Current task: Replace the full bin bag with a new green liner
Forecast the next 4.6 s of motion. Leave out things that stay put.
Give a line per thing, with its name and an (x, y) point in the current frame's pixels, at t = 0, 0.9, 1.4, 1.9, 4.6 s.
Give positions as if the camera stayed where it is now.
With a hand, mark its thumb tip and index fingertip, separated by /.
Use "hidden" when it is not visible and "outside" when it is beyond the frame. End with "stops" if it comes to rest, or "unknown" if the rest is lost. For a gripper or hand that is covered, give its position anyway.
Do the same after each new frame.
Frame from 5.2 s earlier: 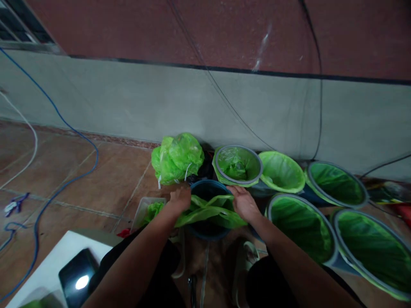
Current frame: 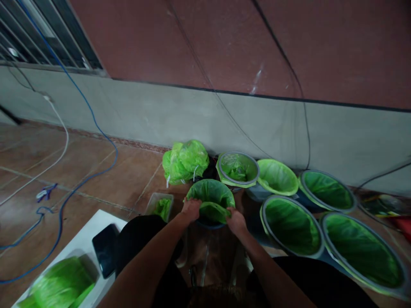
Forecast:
left hand: (196, 211)/(200, 205) (200, 222)/(199, 229) unknown
right hand: (228, 216)/(226, 210) (226, 233)/(220, 226) (215, 232)/(211, 230) (231, 231)/(229, 226) (237, 207)/(237, 207)

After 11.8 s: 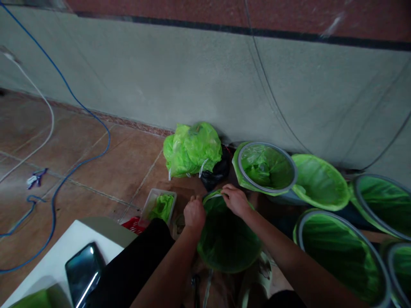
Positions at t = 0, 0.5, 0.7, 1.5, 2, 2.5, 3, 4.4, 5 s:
green bin liner: (229, 231) (227, 232) (227, 231) (229, 231) (229, 233) (229, 232) (228, 229) (224, 230) (221, 223)
blue plastic bin: (229, 234) (229, 234) (229, 234) (229, 234) (229, 234) (229, 234) (226, 231) (223, 232) (221, 226)
left hand: (196, 205)/(201, 204) (192, 201)/(195, 199) (190, 202)/(194, 200) (202, 188)/(204, 187) (206, 195)/(207, 197) (202, 198)/(205, 199) (195, 197)/(194, 192) (231, 193)/(234, 186) (197, 205)/(196, 204)
right hand: (224, 195)/(220, 197) (226, 190)/(225, 192) (227, 189)/(222, 190) (228, 184)/(226, 188) (225, 193)/(220, 192) (223, 194)/(220, 193) (246, 191)/(244, 184) (245, 203)/(243, 201) (248, 204)/(252, 199)

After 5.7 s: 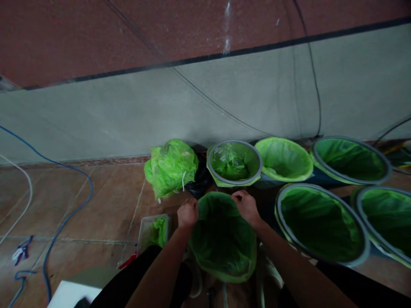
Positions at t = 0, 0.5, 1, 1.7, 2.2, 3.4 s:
green bin liner: (223, 237) (223, 237) (222, 239) (220, 235) (220, 238) (216, 226)
blue plastic bin: (223, 240) (223, 239) (222, 242) (219, 238) (220, 241) (214, 229)
left hand: (195, 205)/(196, 206) (200, 199)/(199, 201) (210, 200)/(209, 200) (191, 217)/(184, 213) (191, 206)/(194, 208) (202, 204)/(198, 192)
right hand: (234, 197)/(232, 199) (232, 192)/(233, 198) (224, 198)/(220, 196) (229, 196)/(228, 193) (227, 199)/(226, 202) (246, 203)/(241, 212)

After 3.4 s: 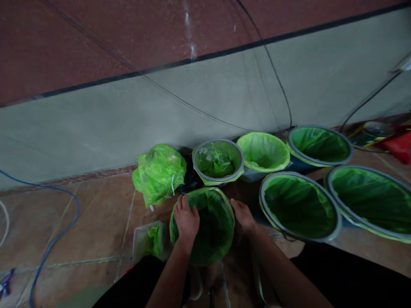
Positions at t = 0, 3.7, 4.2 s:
grey bin rim ring: (218, 160) (205, 226) (201, 227)
left hand: (190, 206)/(185, 195) (174, 212)/(176, 208) (170, 215)/(173, 212)
right hand: (231, 199)/(228, 208) (234, 221)/(237, 226) (230, 223)/(234, 225)

